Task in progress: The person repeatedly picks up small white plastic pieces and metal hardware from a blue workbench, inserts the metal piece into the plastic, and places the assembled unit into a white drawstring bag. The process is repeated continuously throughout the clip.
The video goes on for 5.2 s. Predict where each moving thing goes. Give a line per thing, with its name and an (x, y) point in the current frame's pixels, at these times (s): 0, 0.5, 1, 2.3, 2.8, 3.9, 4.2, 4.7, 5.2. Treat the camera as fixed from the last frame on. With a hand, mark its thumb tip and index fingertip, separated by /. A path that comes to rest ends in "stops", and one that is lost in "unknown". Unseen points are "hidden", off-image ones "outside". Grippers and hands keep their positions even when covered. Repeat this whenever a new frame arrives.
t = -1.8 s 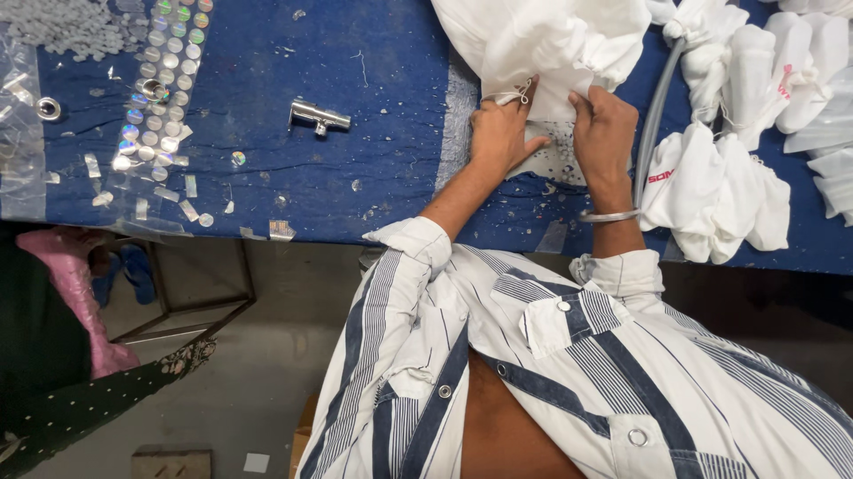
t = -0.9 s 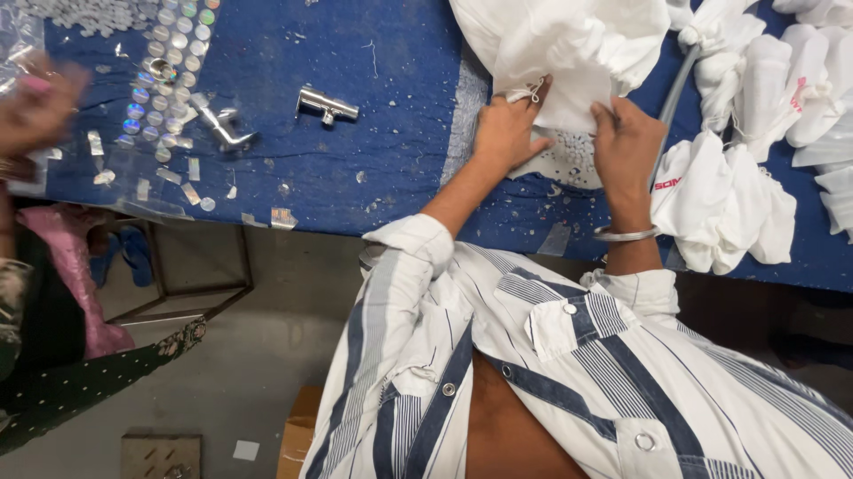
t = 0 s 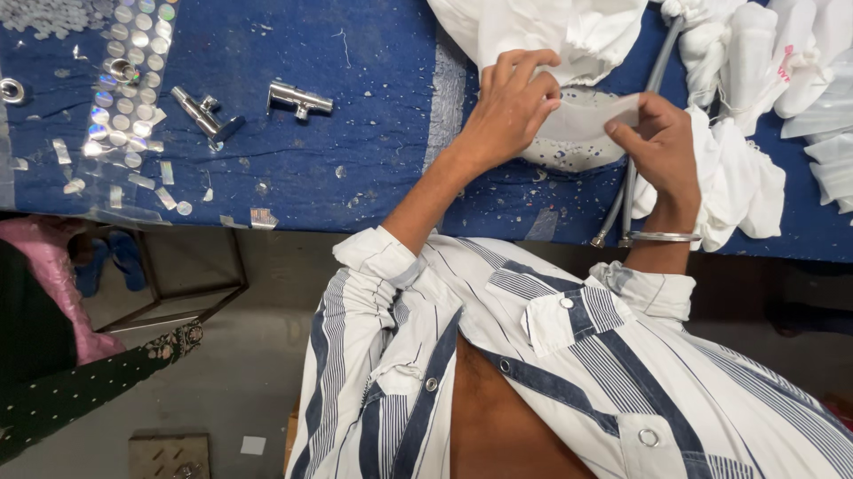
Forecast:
small white plastic pouch: (586, 120) (585, 129) (546, 141) (478, 176) (461, 177) (375, 158) (365, 151) (441, 178) (411, 157)
small white plastic pouch: hidden hidden hidden hidden hidden (558, 88) (602, 74) (581, 83) (564, 90)
left hand: (556, 107)/(551, 98) (575, 102)/(567, 92) (539, 97)/(526, 96) (485, 119)/(483, 116) (467, 117)/(475, 118) (344, 109)/(355, 108) (309, 94)/(310, 101) (418, 121)/(419, 125) (360, 119)/(363, 121)
right hand: (603, 130)/(611, 107) (628, 112)/(636, 102) (586, 79)/(580, 86) (491, 131)/(498, 121) (476, 130)/(484, 123) (577, 34)/(573, 52) (612, 30)/(611, 41) (543, 37)/(551, 32) (575, 67)/(585, 42)

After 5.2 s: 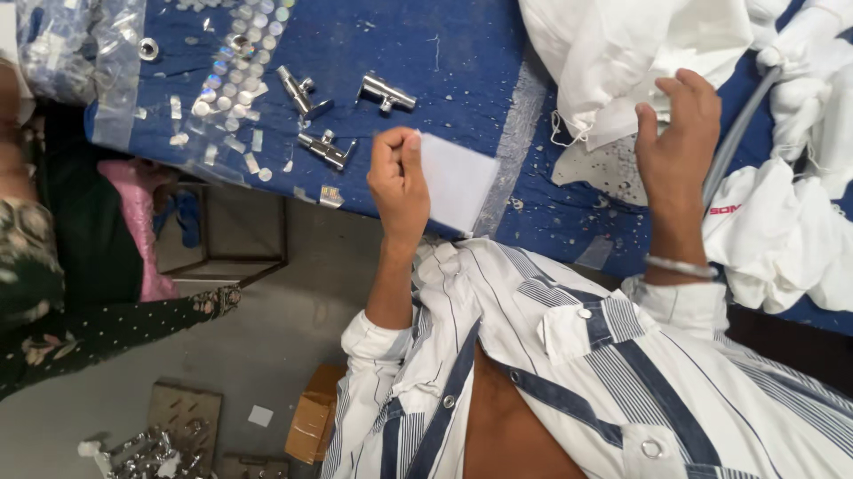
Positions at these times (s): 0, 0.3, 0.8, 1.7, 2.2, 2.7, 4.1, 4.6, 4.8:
chrome angle valve: (327, 149) (327, 149) (327, 149) (327, 149) (327, 149) (303, 150) (410, 205) hidden hidden
small white plastic pouch: (456, 181) (455, 163) (449, 165) (414, 155) (313, 208) (275, 221) (388, 191) (684, 255) (819, 290)
left hand: (413, 138)/(415, 140) (413, 133)/(406, 129) (452, 163)/(442, 154) (380, 184)/(332, 155) (274, 201)/(282, 175) (220, 227)/(250, 193) (360, 173)/(397, 165) (584, 251)/(597, 259) (577, 250)/(578, 246)
right hand: (634, 112)/(649, 90) (483, 167)/(488, 139) (475, 137)/(480, 133) (438, 173)/(428, 154) (352, 206)/(348, 197) (315, 158)/(302, 137) (391, 230)/(391, 174) (714, 248)/(714, 257) outside

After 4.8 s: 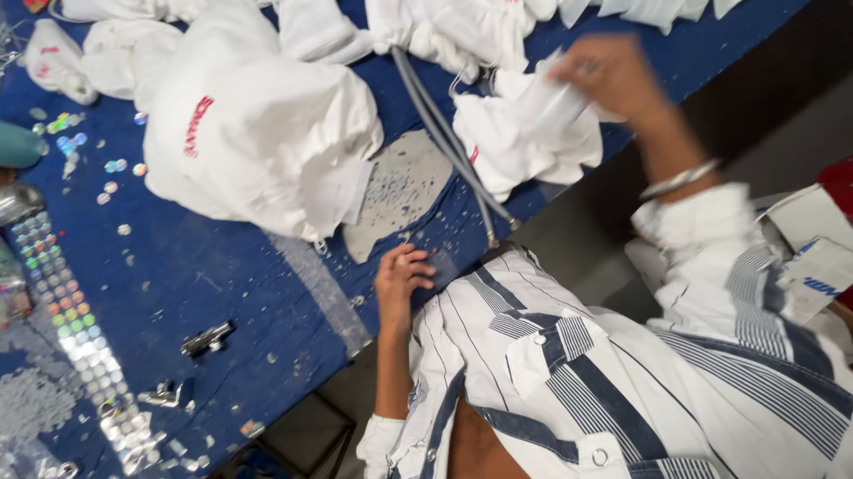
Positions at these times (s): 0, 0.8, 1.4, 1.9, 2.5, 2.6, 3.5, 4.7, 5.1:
chrome angle valve: (207, 339) (207, 339) (207, 339) (207, 339) (207, 339) (207, 339) (207, 339) (303, 319) hidden
small white plastic pouch: (349, 190) (349, 190) (332, 203) (353, 204) (334, 247) (323, 254) (288, 399) (275, 326) (399, 240)
left hand: (400, 258)/(407, 247) (388, 272)/(389, 260) (396, 260)/(399, 248) (357, 239)/(349, 227) (329, 265)/(321, 260) (323, 275)/(296, 268) (245, 431)/(238, 410) (260, 327)/(252, 304) (374, 250)/(401, 227)
right hand: (551, 75)/(562, 70) (431, 84)/(428, 71) (313, 196)/(316, 176) (354, 217)/(353, 202) (343, 259)/(329, 264) (344, 255)/(328, 254) (270, 370)/(252, 360) (301, 342)/(286, 330) (397, 250)/(392, 233)

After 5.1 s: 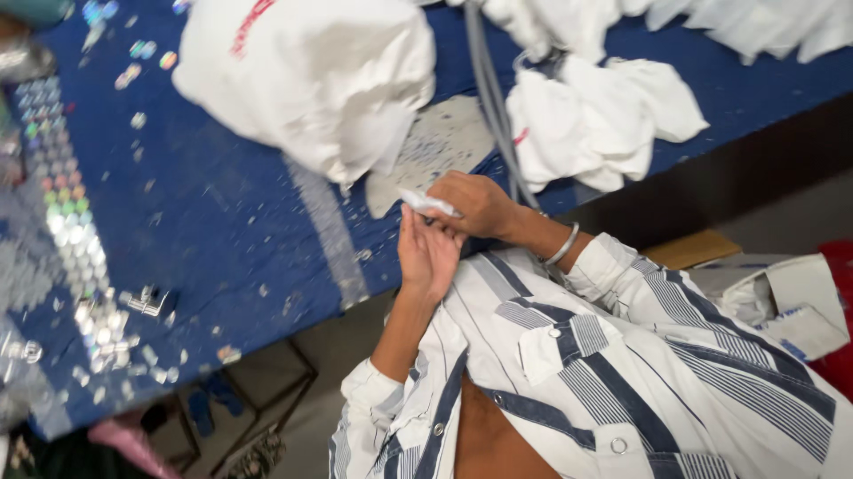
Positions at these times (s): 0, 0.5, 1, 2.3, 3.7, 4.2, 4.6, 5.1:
chrome angle valve: (147, 302) (147, 302) (147, 302) (147, 302) (147, 302) (169, 293) (191, 268) (298, 269)
small white plastic pouch: (386, 138) (386, 138) (386, 138) (372, 198) (310, 294) (269, 371) (265, 358) (280, 263)
left hand: (404, 208)/(436, 191) (478, 198)/(479, 190) (471, 206)/(471, 193) (354, 195)/(373, 197) (277, 300)/(263, 282) (218, 403)/(239, 371) (212, 389)/(233, 356) (217, 284)/(240, 246)
right hand: (429, 213)/(429, 194) outside unknown

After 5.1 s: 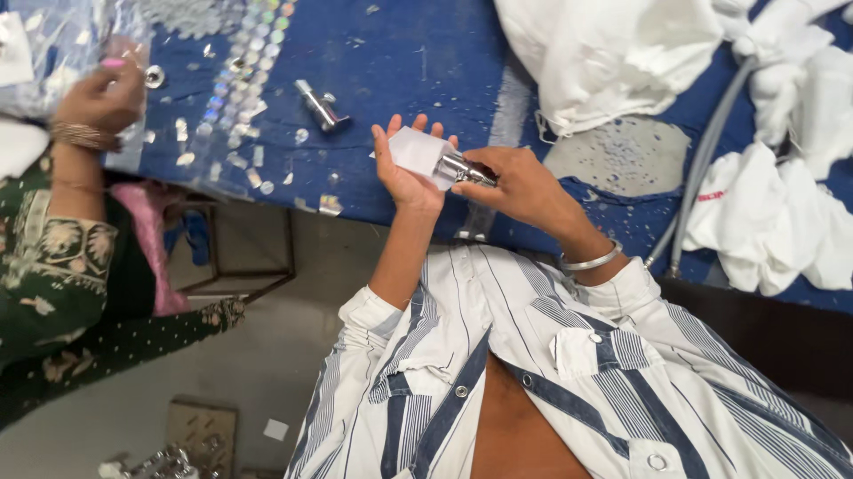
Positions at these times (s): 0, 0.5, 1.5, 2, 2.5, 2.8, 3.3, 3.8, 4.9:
chrome angle valve: (461, 169) (513, 166) hidden hidden hidden hidden hidden hidden hidden
small white plastic pouch: (418, 154) (482, 161) outside hidden hidden hidden hidden hidden hidden
left hand: (371, 133)/(399, 115) (439, 134)/(473, 122) (763, 257)/(778, 279) (704, 265)/(705, 264) (674, 258)/(672, 249) (656, 265)/(654, 246) (580, 264)/(577, 244) (603, 260)/(600, 241) (693, 185)/(687, 146)
right hand: (458, 191)/(462, 163) (511, 188)/(518, 166) outside unknown

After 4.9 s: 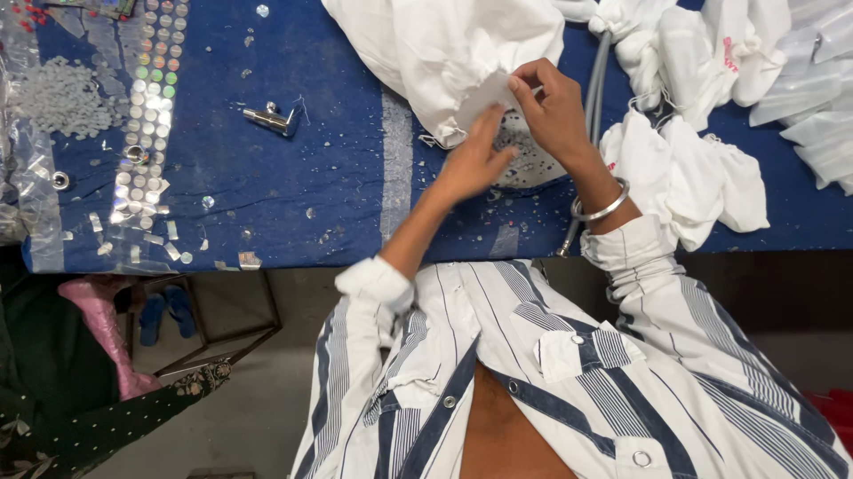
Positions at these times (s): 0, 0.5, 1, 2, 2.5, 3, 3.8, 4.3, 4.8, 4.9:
chrome angle valve: (272, 120) (272, 120) (272, 120) (272, 120) (272, 120) (272, 120) (272, 120) (247, 135) (294, 174) (292, 184)
small white plastic pouch: (488, 98) (524, 151) (477, 182) (431, 201) (406, 209) (341, 212) (222, 249) (242, 238) (239, 198) (245, 189)
left hand: (512, 154)/(501, 120) (477, 122)/(475, 102) (467, 199)/(457, 188) (430, 206)/(416, 205) (401, 219)/(394, 211) (313, 224)/(304, 213) (191, 228)/(201, 212) (183, 222)/(216, 210) (174, 191)/(202, 175) (184, 181)/(205, 162)
right hand: (513, 81)/(518, 79) (561, 134)/(568, 123) (491, 173)/(501, 148) (463, 180)/(466, 176) (424, 190)/(427, 179) (362, 221)/(349, 209) (265, 288)/(249, 273) (247, 149)/(239, 125) (289, 184)/(280, 160) (293, 194)/(287, 167)

